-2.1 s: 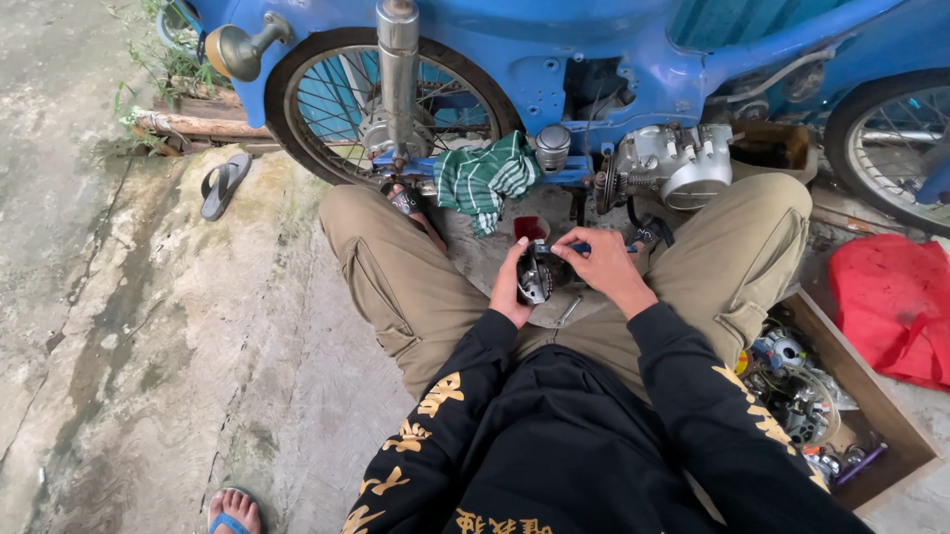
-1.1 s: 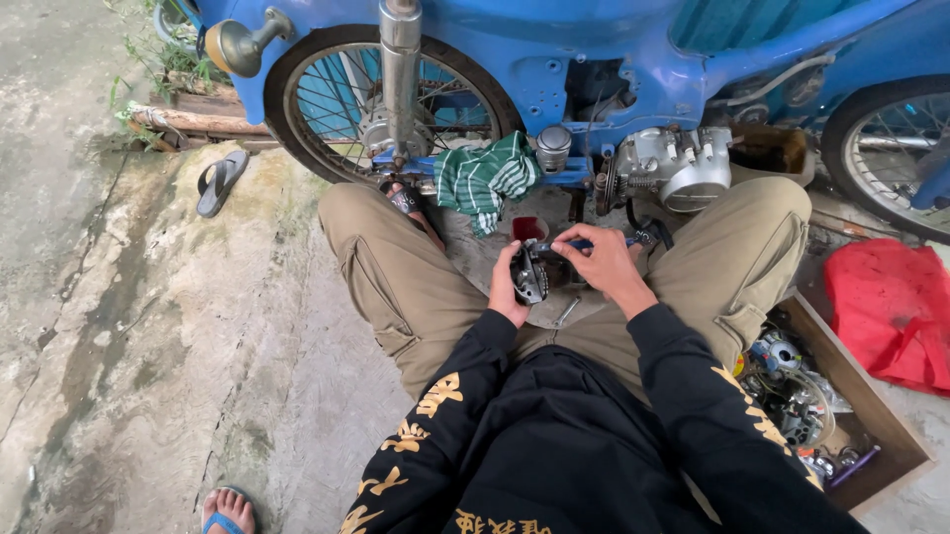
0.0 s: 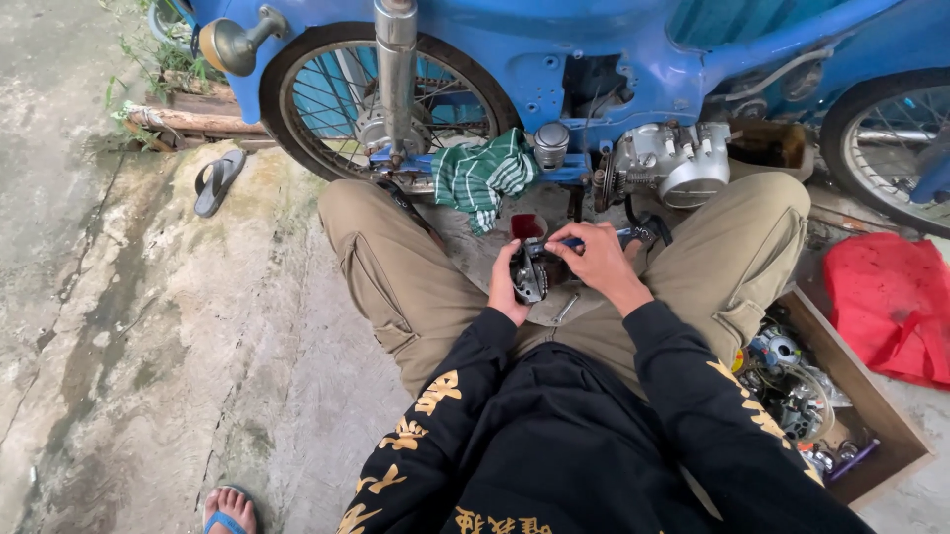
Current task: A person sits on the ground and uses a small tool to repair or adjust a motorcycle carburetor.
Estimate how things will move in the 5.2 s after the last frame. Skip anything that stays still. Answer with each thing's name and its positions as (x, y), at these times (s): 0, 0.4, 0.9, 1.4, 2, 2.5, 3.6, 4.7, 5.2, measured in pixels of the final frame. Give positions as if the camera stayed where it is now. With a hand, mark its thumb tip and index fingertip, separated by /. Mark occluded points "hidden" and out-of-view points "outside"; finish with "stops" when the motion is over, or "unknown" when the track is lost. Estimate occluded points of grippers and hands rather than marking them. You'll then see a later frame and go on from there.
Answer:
blue-handled brush tool: (577, 242) (583, 236) (576, 244) (579, 242) (573, 261) (560, 265) (559, 276) (561, 283) (559, 284)
left hand: (516, 237)/(527, 243) (515, 237)/(529, 243) (516, 237)/(534, 241) (507, 235)/(530, 244) (511, 228)/(504, 248) (528, 238)/(504, 256) (529, 236)/(517, 245) (502, 234)/(511, 252) (501, 239)/(509, 257)
right hand: (548, 249)/(550, 241) (558, 241)/(563, 234) (549, 249)/(551, 240) (549, 247)/(552, 241) (550, 259)/(551, 253) (542, 264)/(545, 259) (536, 279)/(537, 274) (540, 282)/(542, 279) (538, 285)/(540, 281)

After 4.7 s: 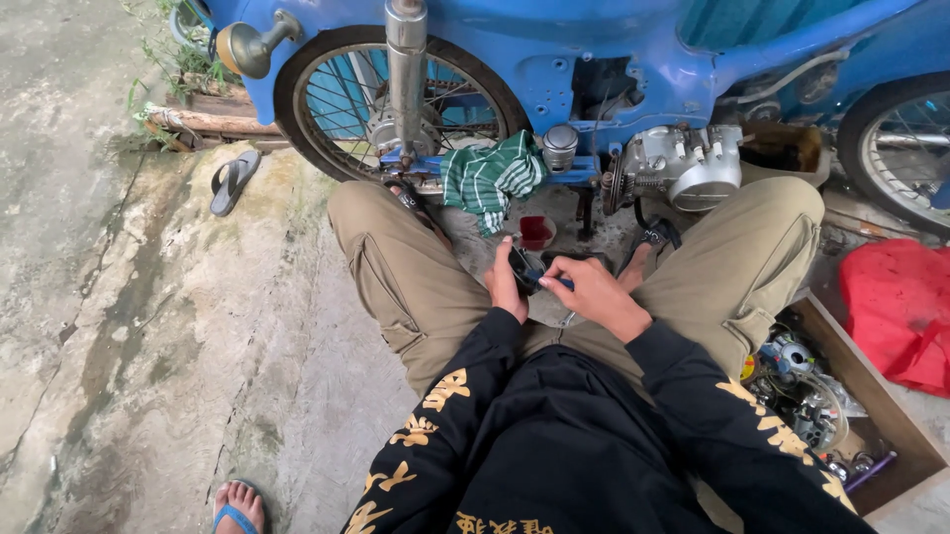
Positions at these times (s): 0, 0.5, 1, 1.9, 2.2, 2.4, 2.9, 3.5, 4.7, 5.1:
round silver metal engine part: (522, 270) (523, 274) (532, 276) (533, 275) (530, 269) (533, 268) (548, 283) (555, 298) (546, 288) (548, 291)
blue-handled brush tool: (567, 283) (565, 284) (570, 281) (577, 282) (582, 287) (590, 278) (609, 258) (604, 277) (600, 285) (597, 273)
left hand: (509, 235)/(518, 252) (508, 239)/(516, 258) (516, 239)/(519, 260) (515, 240)/(527, 256) (510, 235)/(521, 251) (510, 241)/(526, 246) (543, 246)/(554, 258) (556, 256)/(569, 275) (535, 253)/(541, 265) (541, 253)/(543, 269)
right hand: (546, 282)/(548, 279) (544, 285)/(546, 281) (548, 280)/(549, 278) (554, 280)/(554, 277) (560, 287)/(560, 285) (565, 270)/(565, 267) (579, 259)/(577, 254) (573, 278)/(574, 273) (568, 290)/(571, 283) (568, 285)/(570, 276)

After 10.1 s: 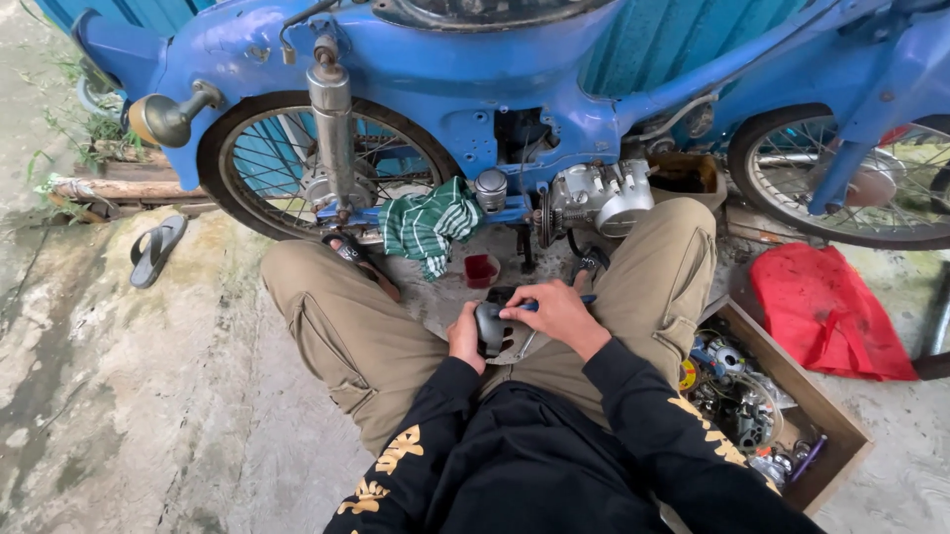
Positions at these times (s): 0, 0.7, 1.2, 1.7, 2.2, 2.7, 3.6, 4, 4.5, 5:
blue-handled brush tool: (534, 306) (621, 452) (656, 489) (645, 493) (647, 486) (528, 323) (530, 321) (533, 311) (527, 318) (538, 300)
right hand: (507, 317)/(510, 311) (757, 512)/(664, 506) (745, 508)/(692, 485) (751, 525)/(731, 491) outside/(762, 496) (501, 335)/(508, 328) (503, 336)/(515, 327) (504, 327)/(516, 317) (500, 337)/(509, 327) (509, 313)/(517, 306)

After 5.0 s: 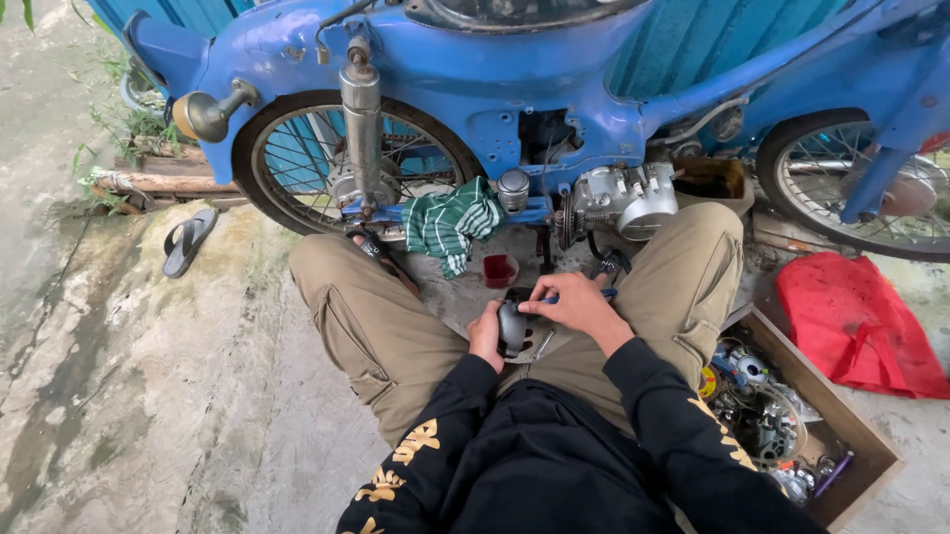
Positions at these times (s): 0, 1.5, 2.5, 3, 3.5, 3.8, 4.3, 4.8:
round silver metal engine part: (512, 326) (497, 321) (489, 313) (486, 313) (487, 311) (492, 316) (491, 315) (496, 324)
blue-handled brush tool: (555, 300) (544, 309) (536, 314) (536, 318) (540, 319) (540, 313) stops
left hand: (501, 294)/(502, 310) (481, 288)/(496, 300) (464, 285)/(486, 294) (463, 286)/(453, 304) (470, 292)/(453, 306) (482, 292)/(464, 302) (472, 292)/(464, 309) (482, 296)/(466, 314)
right hand: (526, 312)/(534, 305) (515, 317)/(521, 311) (506, 325)/(513, 318) (508, 323)/(512, 317) (516, 327)/(520, 323) (520, 325)/(524, 319) stops

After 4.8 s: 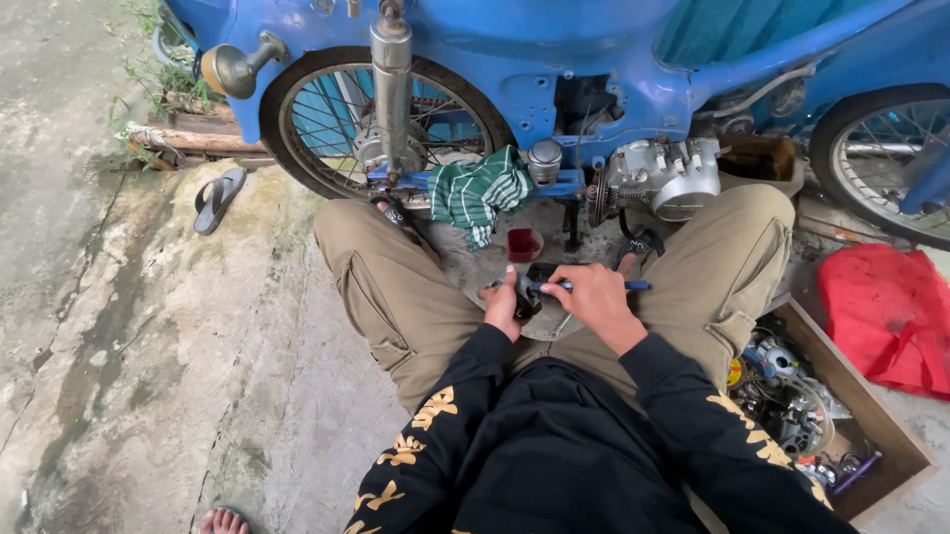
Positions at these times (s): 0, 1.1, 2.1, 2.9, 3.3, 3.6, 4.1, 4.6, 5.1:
round silver metal engine part: (521, 295) (524, 297) (528, 298) (530, 297) (531, 294) (530, 298) (521, 281) (531, 287) (537, 273)
blue-handled brush tool: (576, 285) (570, 288) (571, 294) (571, 293) (572, 294) (605, 261) (566, 277) (578, 265) (581, 261)
left hand: (509, 265)/(491, 283) (509, 263)/(508, 281) (526, 274)/(524, 281) (525, 277)/(526, 279) (522, 273)/(522, 276) (523, 276)/(522, 276) (509, 241)/(524, 261) (519, 252)/(532, 254) (570, 290)/(526, 244)
right hand: (549, 290)/(554, 285) (544, 294)/(548, 290) (548, 310)/(557, 308) (547, 305)/(557, 301) (544, 303)/(555, 300) (573, 260)/(580, 257) (540, 280)/(539, 271) (549, 263)/(549, 260) (559, 268)/(559, 264)

